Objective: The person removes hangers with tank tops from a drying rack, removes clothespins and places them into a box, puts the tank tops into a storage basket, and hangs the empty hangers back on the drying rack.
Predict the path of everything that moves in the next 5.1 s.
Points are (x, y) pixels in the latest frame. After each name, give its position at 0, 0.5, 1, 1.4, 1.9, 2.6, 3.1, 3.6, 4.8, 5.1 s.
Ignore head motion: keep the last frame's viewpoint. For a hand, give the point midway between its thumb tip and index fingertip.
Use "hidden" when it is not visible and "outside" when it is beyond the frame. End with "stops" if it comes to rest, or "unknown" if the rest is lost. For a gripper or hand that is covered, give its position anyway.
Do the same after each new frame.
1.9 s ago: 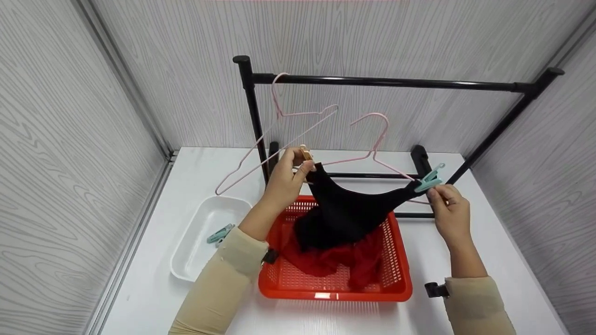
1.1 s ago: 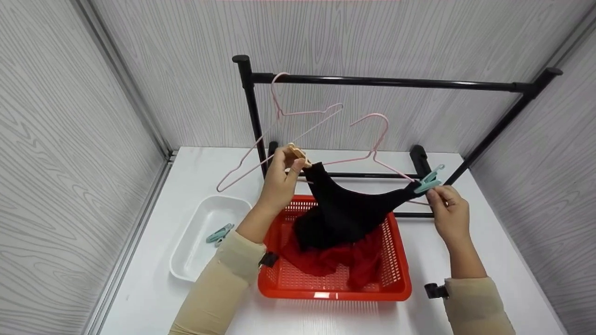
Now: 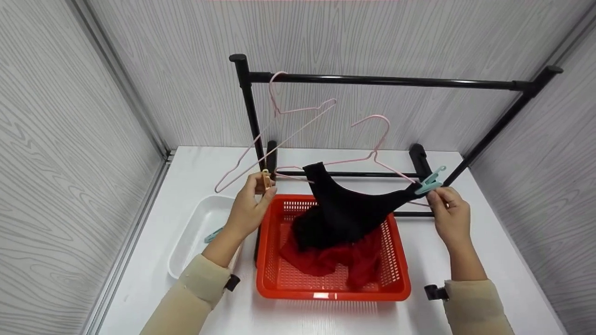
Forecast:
orange clothespin: (266, 180) (246, 200) (234, 218) (230, 228) (228, 244) (224, 253) (225, 256) hidden (213, 264) (213, 264)
pink wire hanger: (371, 165) (371, 166) (370, 168) (370, 169) (369, 169) (367, 173) (366, 174) stops
left hand: (269, 178) (250, 197) (239, 213) (231, 226) (229, 245) (219, 256) (220, 257) (224, 244) (283, 192) (301, 184)

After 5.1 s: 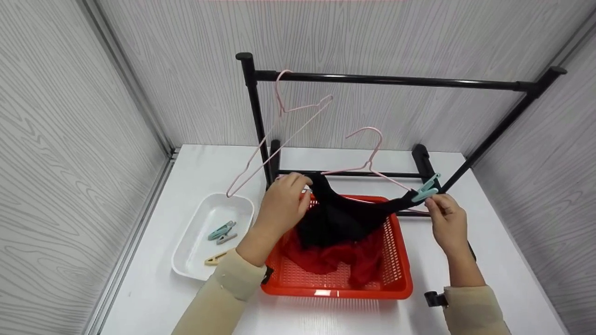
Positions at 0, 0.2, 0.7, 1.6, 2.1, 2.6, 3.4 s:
large teal clothespin: (426, 190) (426, 190) (426, 190) (426, 190) (414, 188) (416, 191) (411, 194)
black tank top: (345, 218) (344, 218) (349, 221) (319, 211) (320, 214) stops
pink wire hanger: (365, 175) (365, 175) (363, 176) (353, 176) (351, 182) (346, 185) (346, 187)
left hand: (305, 182) (314, 179) (338, 177) (393, 179) (409, 182) (414, 186) (413, 190)
right hand: (421, 195) (421, 196) (420, 195) (413, 196) (411, 198) stops

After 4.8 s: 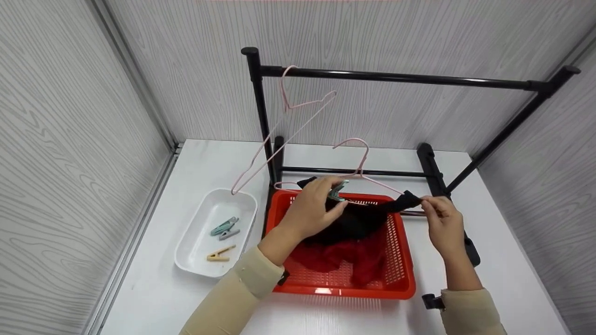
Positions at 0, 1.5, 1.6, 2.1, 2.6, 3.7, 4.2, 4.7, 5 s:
large teal clothespin: (337, 192) (236, 215) (232, 219) (218, 235) (212, 242) (214, 240) (210, 245) (205, 249) (205, 249)
left hand: (341, 186) (237, 209) (232, 212) (216, 227) (210, 235) (210, 234) (234, 219) (261, 199) (279, 187)

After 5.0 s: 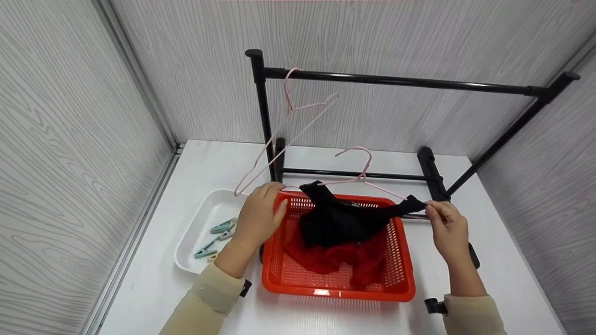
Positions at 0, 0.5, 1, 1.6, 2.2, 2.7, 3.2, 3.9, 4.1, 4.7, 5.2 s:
left hand: (281, 188) (300, 184) (302, 189) (293, 183) (271, 178) (268, 189) (281, 208) (286, 221) (288, 213) (298, 175) (305, 182)

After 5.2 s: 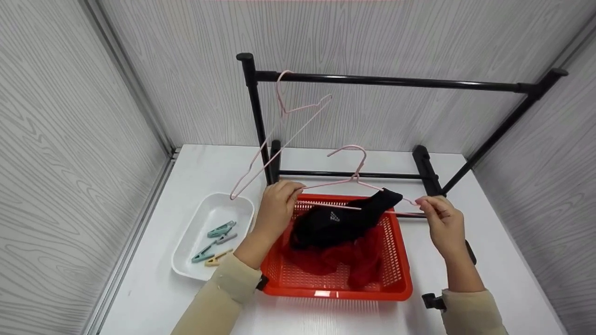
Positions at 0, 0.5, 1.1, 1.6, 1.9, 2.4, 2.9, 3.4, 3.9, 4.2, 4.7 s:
pink wire hanger: (354, 187) (351, 185) (349, 186) (341, 185) (335, 185) (326, 180) (324, 177) (325, 177) (328, 176) stops
left hand: (300, 184) (298, 184) (297, 186) (289, 187) (283, 188) (273, 183) (271, 181) (273, 182) (276, 182) stops
right hand: (414, 197) (410, 190) (386, 188) (400, 183) (411, 182) (426, 182) (415, 188) (379, 205) (363, 223) (368, 216) (388, 198)

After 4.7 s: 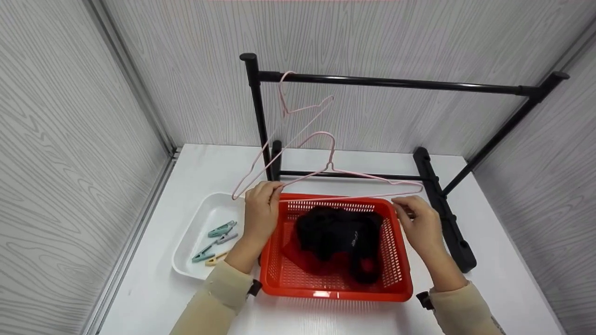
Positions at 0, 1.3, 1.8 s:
pink wire hanger: (332, 178) (347, 176) (350, 174)
left hand: (280, 182) (289, 173) (280, 121)
right hand: (389, 199) (408, 188) (410, 188)

